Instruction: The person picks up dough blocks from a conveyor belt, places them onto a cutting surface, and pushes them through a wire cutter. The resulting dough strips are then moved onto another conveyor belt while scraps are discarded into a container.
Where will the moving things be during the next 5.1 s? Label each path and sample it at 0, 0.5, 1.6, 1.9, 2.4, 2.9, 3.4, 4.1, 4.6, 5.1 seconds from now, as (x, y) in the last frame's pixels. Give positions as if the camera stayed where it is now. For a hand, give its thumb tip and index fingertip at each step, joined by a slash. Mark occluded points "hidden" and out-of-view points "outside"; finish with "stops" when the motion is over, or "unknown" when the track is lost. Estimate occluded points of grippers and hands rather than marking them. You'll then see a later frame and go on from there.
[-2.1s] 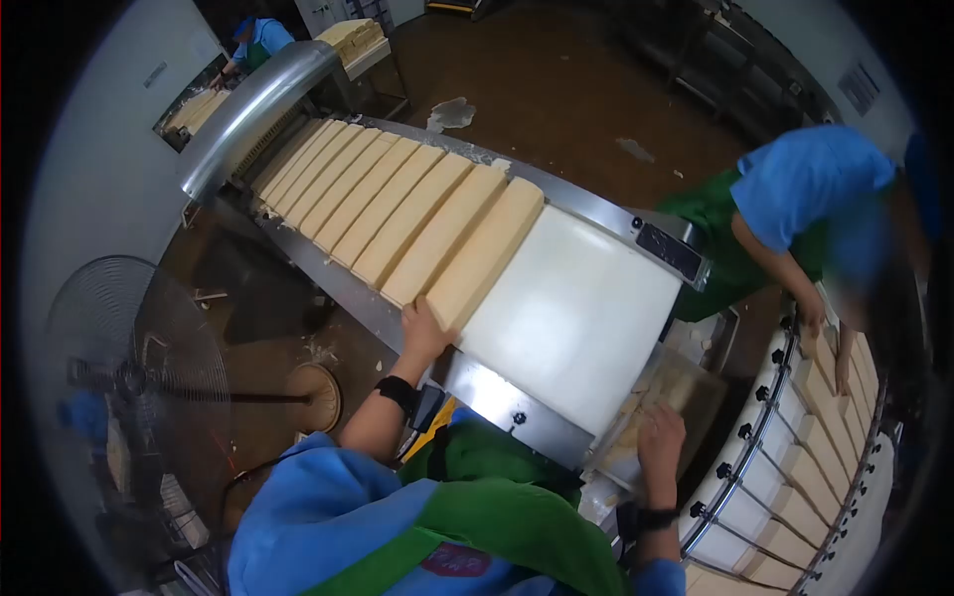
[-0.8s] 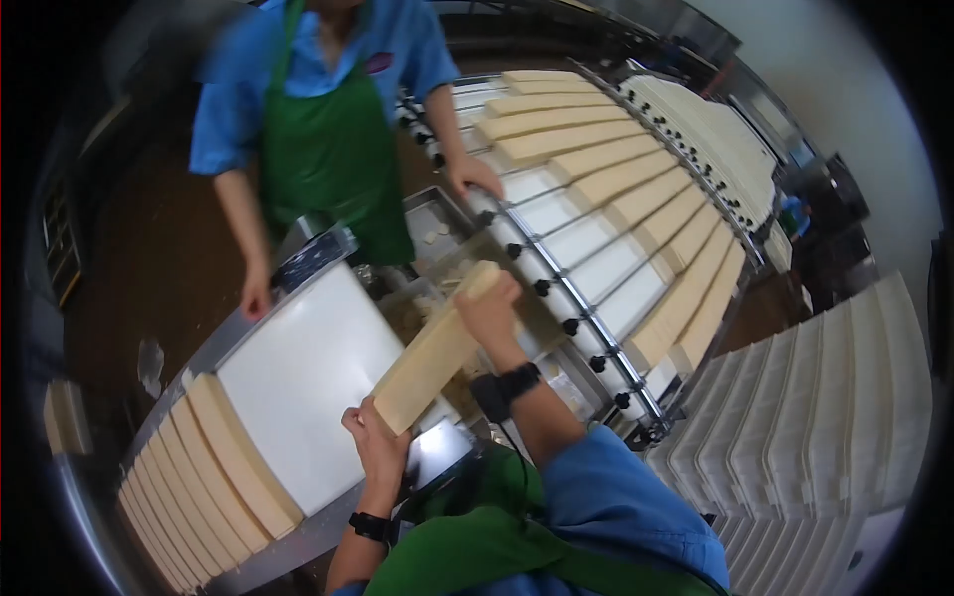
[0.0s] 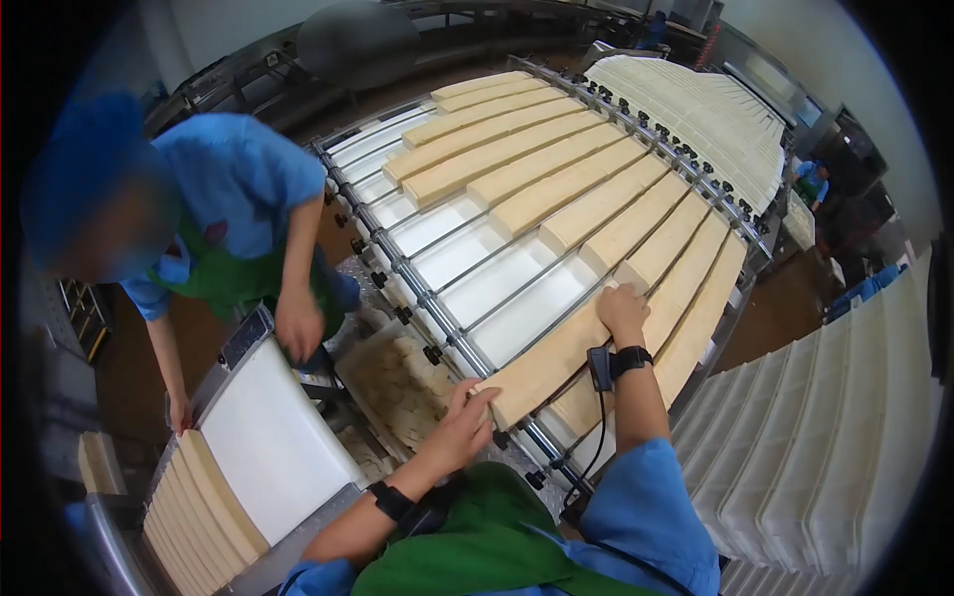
long pale dough block: (206, 504) (206, 504) (216, 490) (222, 495) (282, 444) (450, 365) (541, 299) (563, 284) stops
long pale dough block: (194, 514) (194, 514) (194, 514) (194, 514) (194, 514) (194, 514) (194, 514) (194, 514) (213, 493) (217, 494)
left hand: (489, 424)/(497, 392) (450, 411)/(454, 378) (250, 537)/(227, 545) (252, 536)/(229, 542) (291, 515)/(264, 495) (391, 431)/(360, 392) (464, 356)/(458, 323) (258, 502)/(235, 504) (253, 537)/(229, 547) (261, 536)/(233, 541)
right hand: (608, 292)/(619, 290) (581, 304)/(612, 285) (204, 468)/(193, 446) (182, 473)/(176, 447) (265, 395)/(285, 358) (514, 292)/(546, 290) (520, 299)/(551, 274) (385, 345)/(379, 327) (231, 449)/(226, 432) (186, 467)/(182, 440)

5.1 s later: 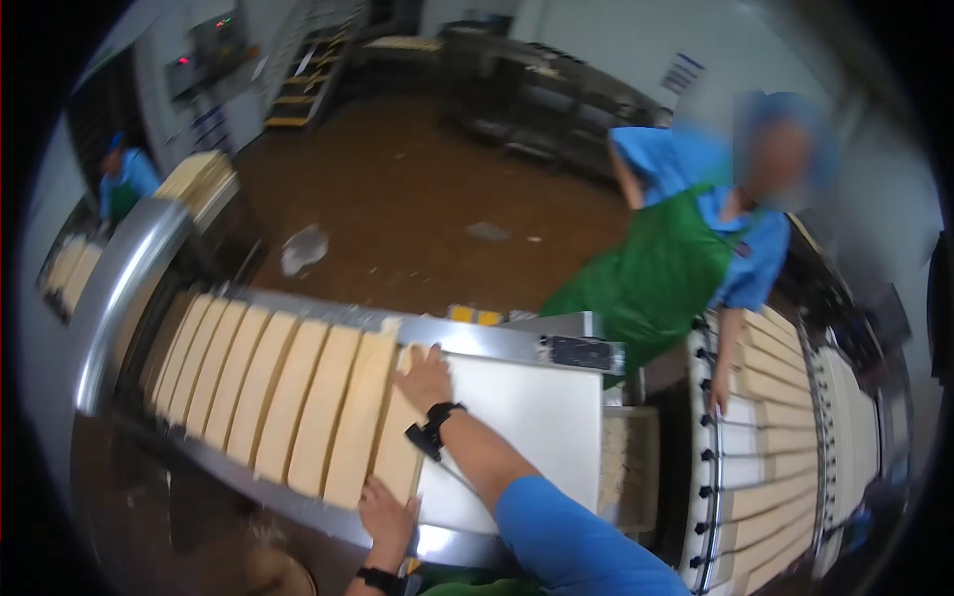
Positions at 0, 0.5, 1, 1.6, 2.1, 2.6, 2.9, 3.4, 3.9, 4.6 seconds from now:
long pale dough block: (402, 425) (549, 458) (698, 464) (731, 469) (747, 471) (760, 470) stops
long pale dough block: (359, 417) (359, 417) (359, 417) (359, 417) (359, 417) (359, 417) (359, 417) (424, 424) (432, 437) (688, 460)
small dough scrap: hidden hidden hidden hidden (726, 468) (663, 498) hidden hidden hidden hidden
left hand: (416, 502)/(369, 477) (522, 526)/(492, 493) (666, 497)/(677, 463) (719, 483)/(729, 453) (729, 475)/(734, 454) (637, 480)/(640, 460) (477, 500)/(448, 493) (438, 502)/(383, 487) (446, 506)/(397, 484) (635, 496)/(642, 461)
right hand: (401, 373)/(420, 346) (580, 417)/(615, 407) (748, 451)/(758, 456) (766, 461)/(762, 466) (765, 463)/(772, 457) (722, 472)/(739, 453) (678, 469)/(693, 441) (495, 424)/(510, 392) (436, 379)/(458, 357) (720, 437)/(734, 442)

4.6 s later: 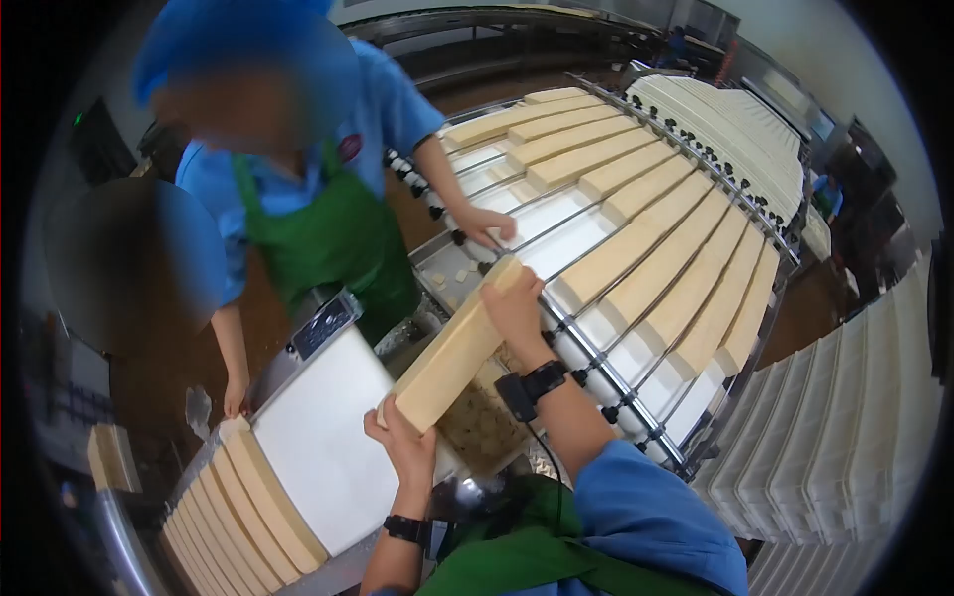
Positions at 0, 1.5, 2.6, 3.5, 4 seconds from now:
long pale dough block: (456, 347) (585, 229) (583, 233) (573, 238) (599, 228)
left hand: (428, 428)/(390, 399) (404, 462)/(401, 450) (384, 534)/(373, 529) stops
right hand: (484, 288)/(519, 272) (525, 272)/(521, 254) (523, 277)/(520, 266) (528, 280)/(520, 268) (532, 273)/(527, 262)

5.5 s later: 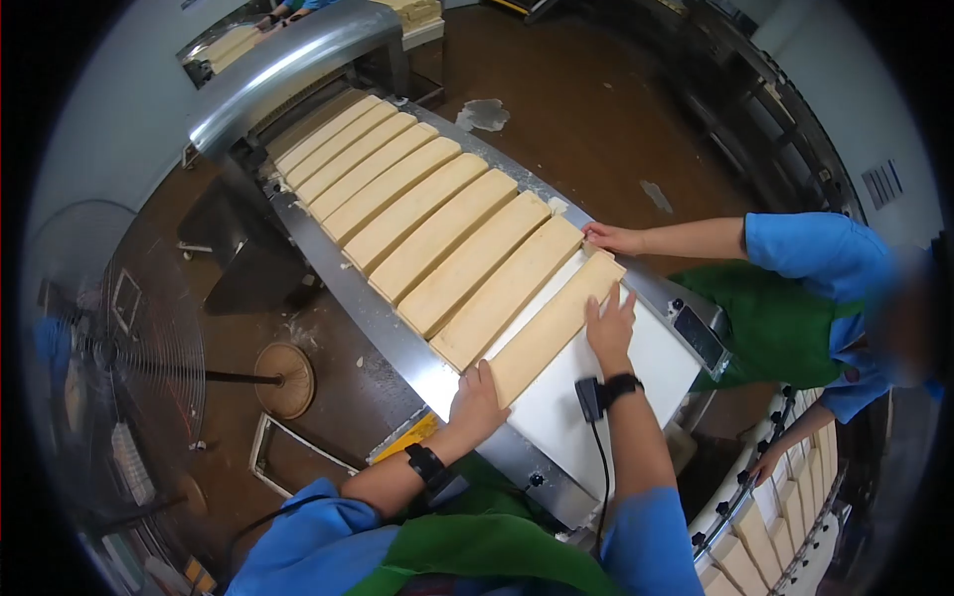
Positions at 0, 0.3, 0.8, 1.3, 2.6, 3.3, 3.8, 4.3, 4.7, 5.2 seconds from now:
long pale dough block: (552, 328) (554, 330) (689, 490) outside outside outside stops
left hand: (508, 412)/(480, 362) (513, 411)/(489, 362) (595, 481)/(616, 442) outside (614, 520)/(615, 517) (612, 527)/(608, 519) stops
right hand: (590, 303)/(616, 286) (586, 284)/(619, 274) (698, 462)/(715, 482) outside outside (666, 594)/(681, 594) (668, 562)/(677, 565) stops

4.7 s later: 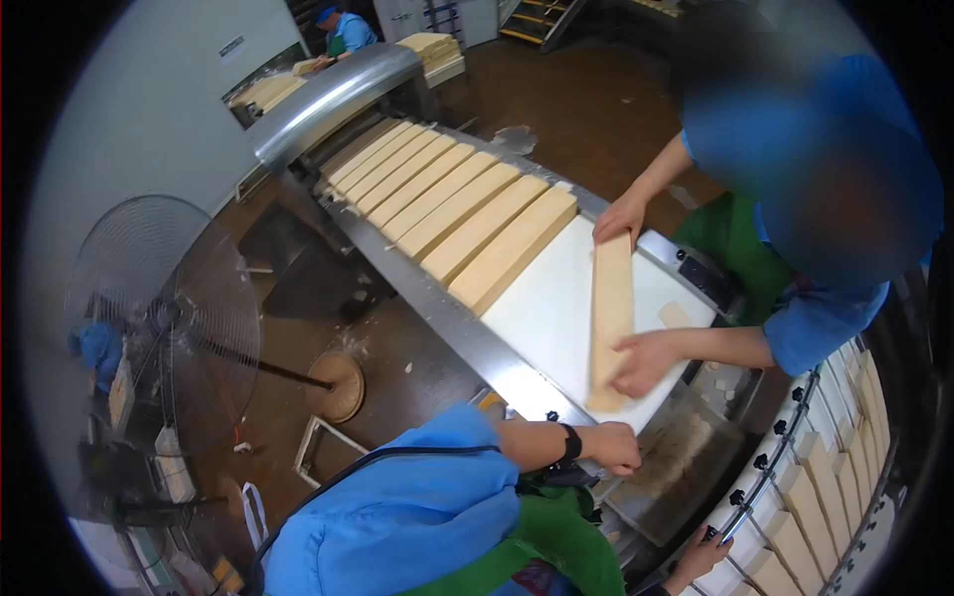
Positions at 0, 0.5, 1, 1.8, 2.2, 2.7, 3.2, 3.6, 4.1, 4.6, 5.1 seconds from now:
long pale dough block: (514, 247) (514, 247) (514, 247) (543, 258) (537, 267) (654, 365) (697, 595) outside outside outside outside
small dough scrap: hidden hidden hidden hidden hidden hidden hidden outside (701, 525) hidden hidden
left hand: (626, 474)/(620, 464) (631, 474)/(623, 463) (607, 360)/(613, 345) (508, 327)/(481, 287) (513, 329)/(487, 290) (585, 390)/(594, 344) (656, 577)/(700, 569) outside (682, 528)/(713, 520) (637, 479)/(638, 478) (631, 480)/(633, 479)
right hand: (706, 529)/(720, 535) (701, 530)/(714, 538) (705, 523)/(717, 530) (590, 259)/(613, 246) (564, 216)/(588, 209) (698, 351)/(731, 367) outside outside outside outside outside

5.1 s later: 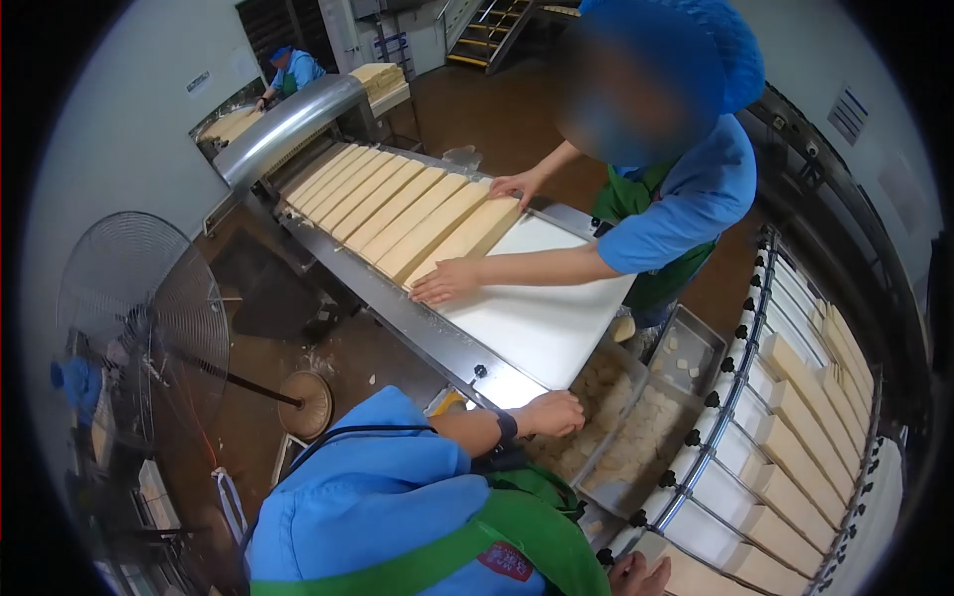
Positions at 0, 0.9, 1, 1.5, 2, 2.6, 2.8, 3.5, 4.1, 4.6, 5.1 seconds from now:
long pale dough block: (693, 575) (704, 580) (705, 584) (710, 582) (709, 578) (710, 581) (714, 582) (704, 568) hidden hidden hidden
left hand: (571, 428)/(573, 427) (572, 427)/(574, 427) (572, 427)/(574, 426) (574, 426)/(575, 428) (573, 426)/(576, 427) (572, 425)/(572, 423) (574, 425)/(575, 423) (502, 366)/(471, 341) (567, 386)/(577, 383) (429, 285)/(403, 263) (440, 285)/(414, 259)
right hand: (634, 555)/(639, 551) (630, 564)/(638, 559) (630, 564)/(638, 559) (633, 562)/(636, 559) (632, 562)/(638, 558) (637, 563)/(642, 559) (641, 555)/(650, 551) (649, 549)/(660, 529) (650, 544)/(659, 532) (638, 479)/(654, 470) (508, 260)/(524, 242)

